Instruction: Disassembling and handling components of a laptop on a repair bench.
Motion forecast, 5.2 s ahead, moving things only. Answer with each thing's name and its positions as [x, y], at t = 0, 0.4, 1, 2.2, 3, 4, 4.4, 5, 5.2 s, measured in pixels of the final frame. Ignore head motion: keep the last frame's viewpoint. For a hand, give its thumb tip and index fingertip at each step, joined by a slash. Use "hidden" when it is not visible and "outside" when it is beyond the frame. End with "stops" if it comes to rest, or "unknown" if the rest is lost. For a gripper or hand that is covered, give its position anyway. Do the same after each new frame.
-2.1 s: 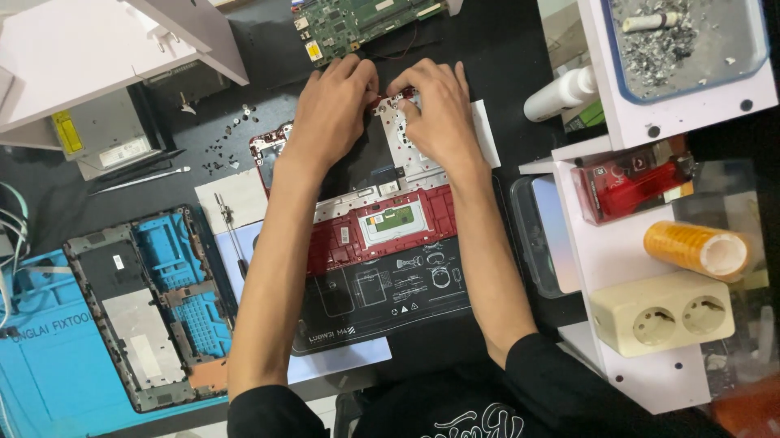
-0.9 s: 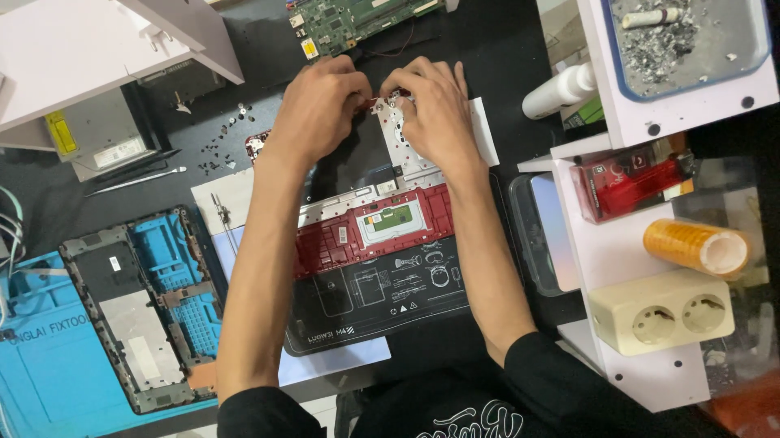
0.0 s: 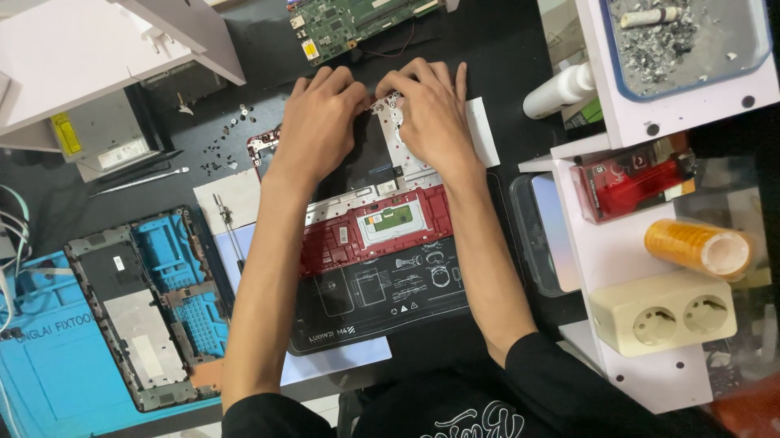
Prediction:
left hand: [353, 109]/[361, 107] [361, 130]/[362, 122] [375, 152]/[374, 131] [315, 232]/[310, 215] [315, 234]/[309, 221] [321, 232]/[318, 224] stops
right hand: [403, 105]/[380, 97] [403, 105]/[379, 98] [393, 111]/[379, 108] [377, 149]/[375, 104] [400, 119]/[400, 91] [409, 231]/[415, 222] [408, 233]/[414, 223] [415, 225]/[418, 219] [414, 226]/[417, 219]

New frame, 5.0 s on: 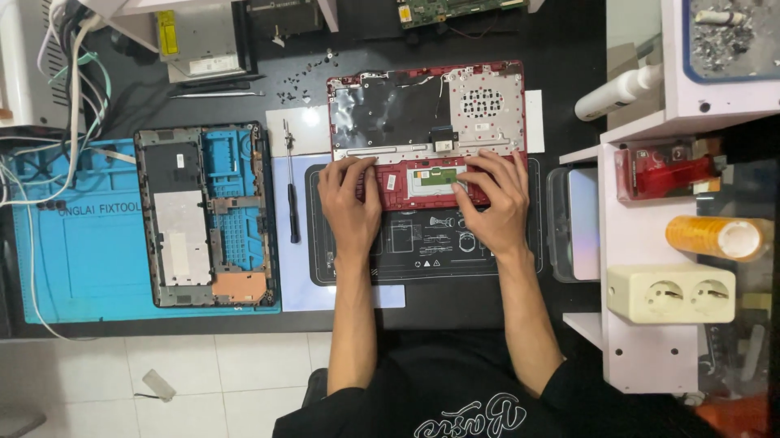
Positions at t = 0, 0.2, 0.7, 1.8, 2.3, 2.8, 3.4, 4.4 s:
green laptop motherboard: [461, 7] [461, 7] [461, 7] outside outside outside [361, 30] [363, 38]
left hand: [370, 171]/[371, 161] [368, 170]/[371, 162] [281, 215]/[279, 218] outside outside [354, 24]/[352, 25] [289, 73]/[287, 70] [295, 76]/[295, 73]
right hand: [456, 186]/[461, 179] [456, 186]/[460, 179] [454, 176]/[458, 180] [495, 8]/outside [507, 6]/outside [476, 37]/outside [425, 28]/outside outside

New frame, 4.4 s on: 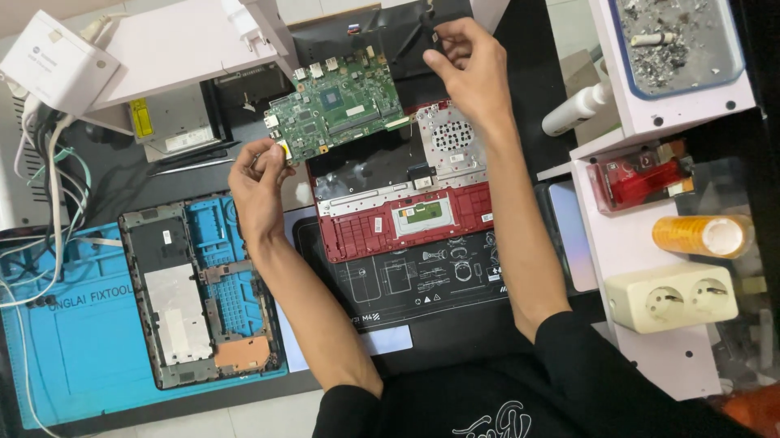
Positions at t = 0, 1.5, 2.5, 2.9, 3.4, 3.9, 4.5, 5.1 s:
green laptop motherboard: [338, 106] [339, 98] [381, 66] [391, 63] [396, 87] stops
black wired laptop speaker: [412, 40] [442, 79] [433, 116] [437, 120] [422, 136] [393, 137] [241, 190] [311, 233]
black wired laptop speaker: [436, 43] [463, 83] [458, 110] [464, 112] [449, 127] [423, 144] [452, 141] [485, 138]
left hand: [277, 148]/[277, 144] [287, 142]/[284, 140] [326, 95]/[327, 97] [338, 81]/[331, 84] [384, 96]/[401, 94] [396, 144]/[391, 137] [210, 185]/[230, 185] [303, 226]/[303, 224]
right hand: [428, 56]/[436, 34] [451, 84]/[459, 61] [458, 122]/[457, 91] [461, 121]/[457, 91] [449, 136]/[445, 101] [416, 157]/[409, 125] [433, 156]/[431, 149] [477, 123]/[481, 118]

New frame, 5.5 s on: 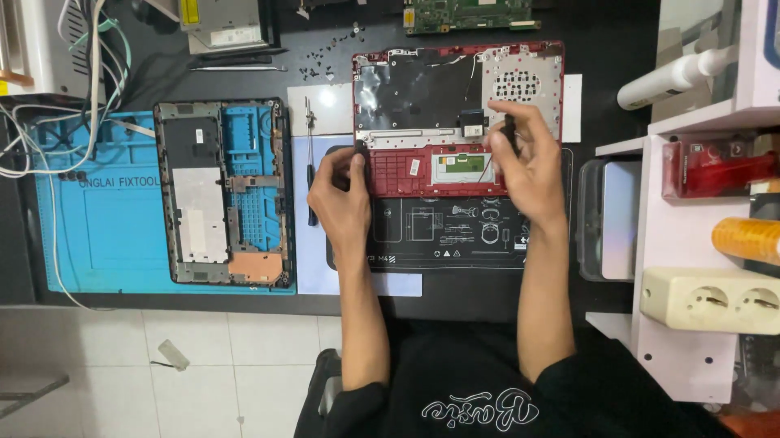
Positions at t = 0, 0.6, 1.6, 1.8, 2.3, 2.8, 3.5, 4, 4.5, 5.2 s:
black wired laptop speaker: [362, 164] [364, 160] [365, 154] [365, 151] [367, 148] [368, 150] [372, 158] [372, 147] [371, 139] [361, 139]
black wired laptop speaker: [509, 134] [500, 167] [498, 165] [499, 163] [498, 157] [496, 163] [496, 167] [494, 165] [498, 161] [547, 154]
left hand: [358, 157]/[352, 151] [354, 148]/[352, 145] [372, 149]/[360, 141] [371, 144]/[361, 139] [361, 148]/[360, 134] [360, 152]/[360, 135] [362, 163]/[362, 149] [372, 158]/[363, 136] [373, 154]/[369, 126] [369, 158]/[369, 142]
right hand: [491, 136]/[491, 107] [486, 158]/[498, 127] [485, 154]/[495, 133] [484, 153]/[494, 132] [484, 148]/[492, 124] [483, 152]/[489, 128] [484, 160]/[489, 132] [481, 159]/[481, 134] [485, 155]/[488, 130] [530, 140]/[536, 126]

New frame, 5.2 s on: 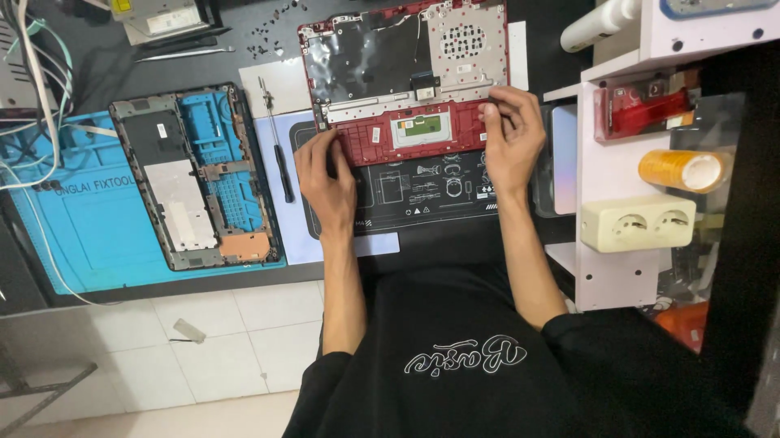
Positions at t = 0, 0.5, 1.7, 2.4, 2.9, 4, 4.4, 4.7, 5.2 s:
left hand: [336, 146]/[332, 131] [338, 147]/[333, 133] [339, 147]/[334, 129] [346, 150]/[346, 132] [345, 153]/[347, 132] [357, 156]/[355, 124] [370, 157]/[376, 126] [389, 156]/[386, 123] [388, 150]/[384, 123]
right hand: [488, 108]/[492, 93] [477, 110]/[478, 97] [361, 146]/[363, 142] [363, 142]/[365, 140] [366, 123]/[369, 122] [394, 127]/[393, 124] [396, 127]/[397, 122] [399, 120]/[401, 118] [404, 123]/[404, 122]

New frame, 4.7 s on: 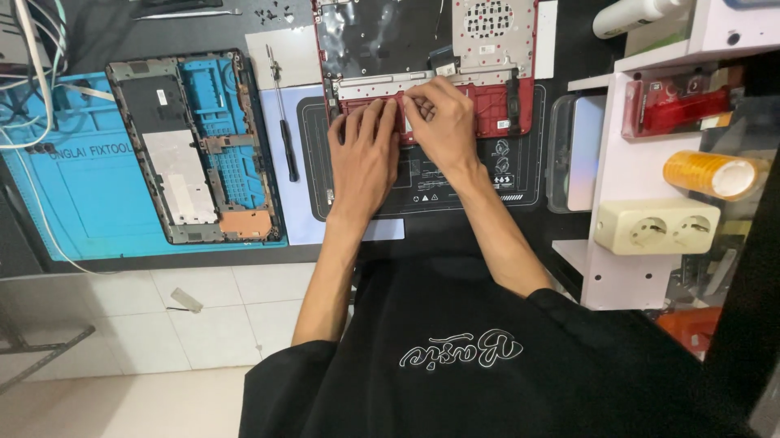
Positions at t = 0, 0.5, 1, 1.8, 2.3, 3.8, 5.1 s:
left hand: [393, 136]/[391, 101] [392, 130]/[389, 101] [393, 139]/[393, 102] [404, 127]/[404, 96] [407, 134]/[417, 91] [446, 125]/[442, 86] [432, 133]/[447, 91]
right hand: [405, 98]/[408, 95] [410, 102]/[411, 100] [410, 95]/[412, 92] [439, 102]/[441, 96] [447, 103]/[449, 95] [467, 97]/[469, 98] [465, 87]/[470, 87]

